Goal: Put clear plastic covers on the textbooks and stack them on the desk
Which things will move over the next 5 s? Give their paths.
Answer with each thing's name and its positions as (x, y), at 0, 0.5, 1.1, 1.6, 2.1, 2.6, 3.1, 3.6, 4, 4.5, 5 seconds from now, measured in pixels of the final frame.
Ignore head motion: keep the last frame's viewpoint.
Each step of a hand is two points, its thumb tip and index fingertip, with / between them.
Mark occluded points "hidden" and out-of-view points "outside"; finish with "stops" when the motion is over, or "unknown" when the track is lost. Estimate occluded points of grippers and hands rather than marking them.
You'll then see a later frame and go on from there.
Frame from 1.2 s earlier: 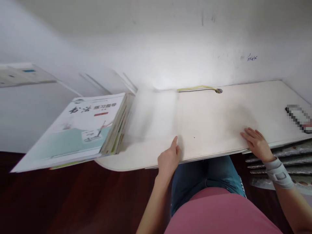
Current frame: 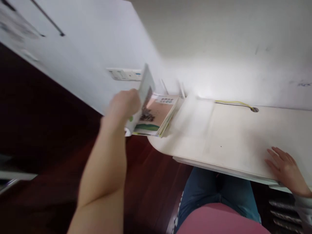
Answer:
clear plastic book cover: (249, 138) (249, 138) (249, 138) (249, 138) (249, 138) (249, 138) (242, 137) (242, 137) (244, 138) (245, 139) (247, 139)
white and green calligraphy textbook: (141, 98) (248, 111) (228, 135) (231, 134) (239, 135) (242, 134) (242, 134) (242, 134) (244, 135) (244, 137) (246, 137)
left hand: (134, 100)/(134, 101) (214, 103)/(211, 103) (207, 130)/(207, 130) (209, 136)/(207, 129) (223, 133)/(222, 125) (252, 160)/(261, 147) (263, 161)/(269, 157) (265, 160)/(270, 157) (269, 165)/(275, 161) (272, 169)/(276, 166) (279, 175)/(278, 161)
right hand: (267, 160)/(265, 150) (243, 165)/(242, 155) (245, 166)/(243, 153) (245, 166)/(242, 157) (246, 161)/(243, 153) (264, 149)/(265, 142) (275, 160)/(278, 154) (281, 159)/(275, 155) (284, 159)/(276, 154) (279, 159)/(275, 153) (286, 161)/(281, 155)

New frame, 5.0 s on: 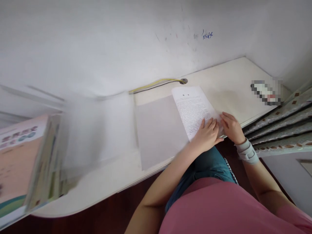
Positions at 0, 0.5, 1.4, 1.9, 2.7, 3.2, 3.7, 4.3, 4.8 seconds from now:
clear plastic book cover: (182, 122) (183, 121) (183, 121) (185, 120) (184, 119) (186, 119) (186, 118) (187, 118) (190, 117)
white and green calligraphy textbook: (179, 122) (180, 121) (180, 121) (183, 120) (184, 119) (186, 119) (187, 118) (187, 117) (191, 116)
left hand: (220, 135)/(218, 123) (205, 123)/(201, 111) (215, 131)/(209, 117) (217, 133)/(213, 118) (203, 120)/(194, 108) (206, 121)/(199, 109) (206, 117)/(195, 105) (204, 119)/(198, 108) (191, 115)/(183, 104)
right hand: (222, 120)/(218, 115) (222, 117)/(221, 108) (222, 117)/(222, 109) (222, 118)/(221, 109) (228, 112)/(227, 105) (226, 113)/(226, 106) (227, 113)/(226, 103) (226, 115)/(224, 107) (227, 115)/(225, 108)

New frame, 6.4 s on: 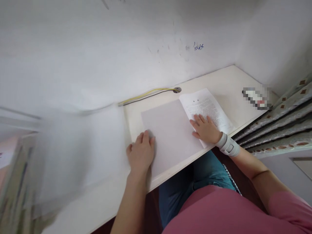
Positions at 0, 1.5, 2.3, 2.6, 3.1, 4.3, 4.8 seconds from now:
white and green calligraphy textbook: (189, 122) (186, 120) (189, 120) (190, 120) (192, 121) (190, 126) (187, 129)
left hand: (152, 139)/(146, 132) (216, 136)/(217, 133) (219, 136)/(222, 133) (220, 134)/(224, 130) (201, 130)/(194, 120) (148, 138)/(149, 140) (207, 107)/(210, 115)
right hand: (193, 132)/(190, 122) (230, 119)/(224, 115) (228, 118)/(223, 111) (228, 114)/(225, 108) (228, 114)/(227, 108) (190, 143)/(189, 134) (217, 103)/(204, 102)

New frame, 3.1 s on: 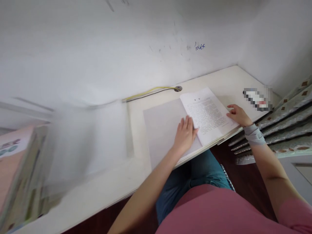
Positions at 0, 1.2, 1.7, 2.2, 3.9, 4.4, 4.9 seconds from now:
white and green calligraphy textbook: (190, 120) (187, 125) (182, 127) (200, 121) (204, 116) (199, 119) (199, 119)
left hand: (198, 129)/(192, 119) (146, 133)/(147, 135) (202, 106)/(206, 114) (152, 127)/(149, 122) (199, 140)/(203, 136) unknown
right hand: (227, 114)/(227, 108) (187, 141)/(186, 132) (213, 102)/(201, 101) (230, 113)/(228, 104) (216, 117)/(213, 112) (204, 119)/(199, 113) (190, 142)/(181, 140)

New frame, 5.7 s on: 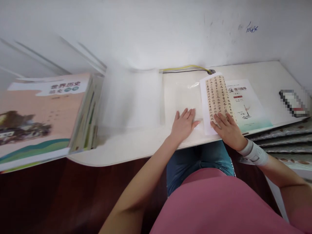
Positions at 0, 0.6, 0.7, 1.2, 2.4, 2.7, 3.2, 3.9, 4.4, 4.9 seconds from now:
white and green calligraphy textbook: (230, 106) (227, 106) (228, 106) (230, 107) (227, 106) (227, 106) (225, 104) stops
left hand: (198, 121)/(194, 110) (200, 123)/(195, 112) (200, 123)/(195, 112) (200, 123)/(195, 112) (200, 123)/(197, 113) (196, 119)/(197, 117) (194, 117)/(197, 117) (196, 118)/(198, 114) (197, 119)/(196, 111) (192, 119)/(193, 111)
right hand: (218, 129)/(211, 124) (205, 123)/(201, 112) (204, 101)/(202, 90) (202, 89)/(207, 85) (202, 82)/(200, 83) (201, 87)/(199, 84) (222, 134)/(216, 122) (216, 126)/(212, 114) (208, 100)/(210, 87) (208, 101)/(209, 90)

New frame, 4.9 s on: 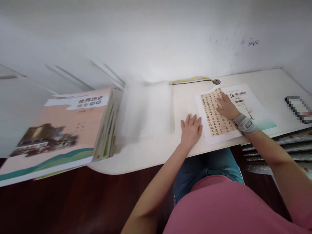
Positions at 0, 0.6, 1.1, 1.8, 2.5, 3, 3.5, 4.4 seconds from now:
left hand: (201, 126)/(201, 119) (190, 125)/(195, 118) (186, 127)/(191, 117) (184, 125)/(186, 119) (197, 130)/(190, 117) (201, 133)/(193, 117) unknown
right hand: (214, 108)/(215, 98) (219, 104)/(218, 93) (216, 107)/(217, 94) (219, 106)/(217, 94) (219, 105)/(218, 94) (214, 107)/(214, 95) (216, 113)/(216, 98) (222, 117)/(221, 100)

